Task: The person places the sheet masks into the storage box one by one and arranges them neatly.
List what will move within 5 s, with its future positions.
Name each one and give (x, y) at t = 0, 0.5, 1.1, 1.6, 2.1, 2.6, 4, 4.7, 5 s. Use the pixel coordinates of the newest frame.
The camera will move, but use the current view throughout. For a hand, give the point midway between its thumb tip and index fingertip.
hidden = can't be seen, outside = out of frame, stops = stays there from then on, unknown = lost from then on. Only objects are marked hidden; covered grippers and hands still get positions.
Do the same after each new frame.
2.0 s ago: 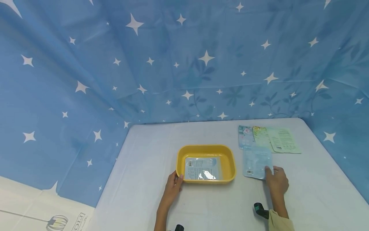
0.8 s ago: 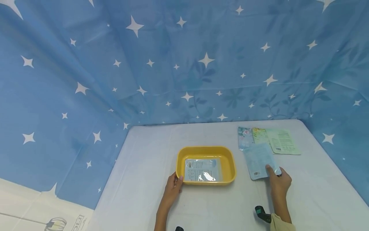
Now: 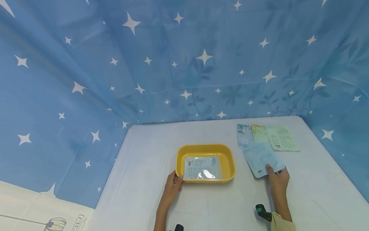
plain light blue sheet mask packet: (264, 159) (262, 160) (245, 161) (230, 162) (222, 163) (214, 165) (202, 167) stops
right hand: (277, 162) (280, 163) (266, 157) (246, 155) (236, 156) (228, 157) (221, 168) (228, 158) (247, 156)

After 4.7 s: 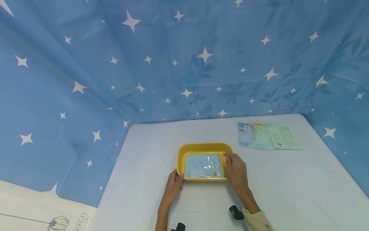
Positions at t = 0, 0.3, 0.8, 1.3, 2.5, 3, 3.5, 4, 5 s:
right hand: (229, 157) (248, 154) (287, 156) (298, 154) (301, 150) (303, 148) (303, 149) (304, 151) (308, 151)

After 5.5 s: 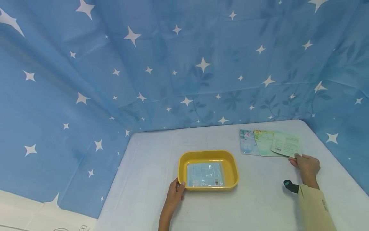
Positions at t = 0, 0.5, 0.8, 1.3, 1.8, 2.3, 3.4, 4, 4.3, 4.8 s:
pale green sheet mask packet: (287, 145) (290, 146) (293, 147) (295, 148) (286, 147) (266, 150) (220, 167) (213, 171) stops

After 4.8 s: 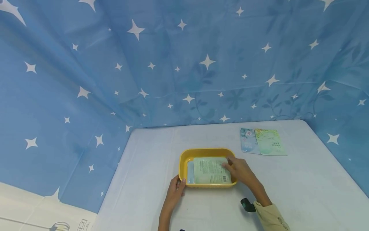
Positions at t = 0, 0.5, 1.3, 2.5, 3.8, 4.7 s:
right hand: (227, 166) (227, 163) (224, 165) (224, 164) (264, 153) (296, 159)

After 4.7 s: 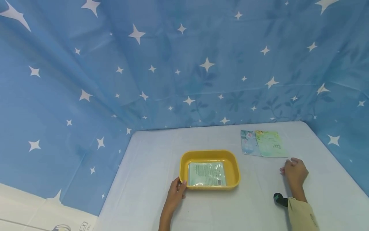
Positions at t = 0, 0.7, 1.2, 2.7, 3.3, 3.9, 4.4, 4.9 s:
green and yellow floral sheet mask packet: (272, 144) (272, 144) (271, 144) (279, 148) (283, 148) (286, 148) (280, 142) (254, 146)
right hand: (296, 160) (294, 158) (293, 160) (297, 156) (302, 159) (303, 157) (299, 151) (275, 147)

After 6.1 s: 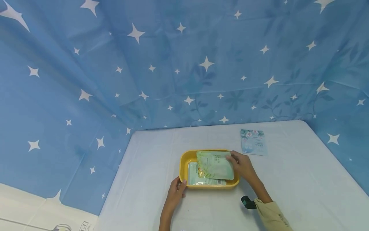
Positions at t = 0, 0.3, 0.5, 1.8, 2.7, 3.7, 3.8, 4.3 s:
green and yellow floral sheet mask packet: (216, 165) (213, 167) (212, 169) (209, 172) stops
right hand: (230, 157) (228, 159) (227, 160) (228, 160) (224, 164) (224, 162) (226, 159) (240, 153)

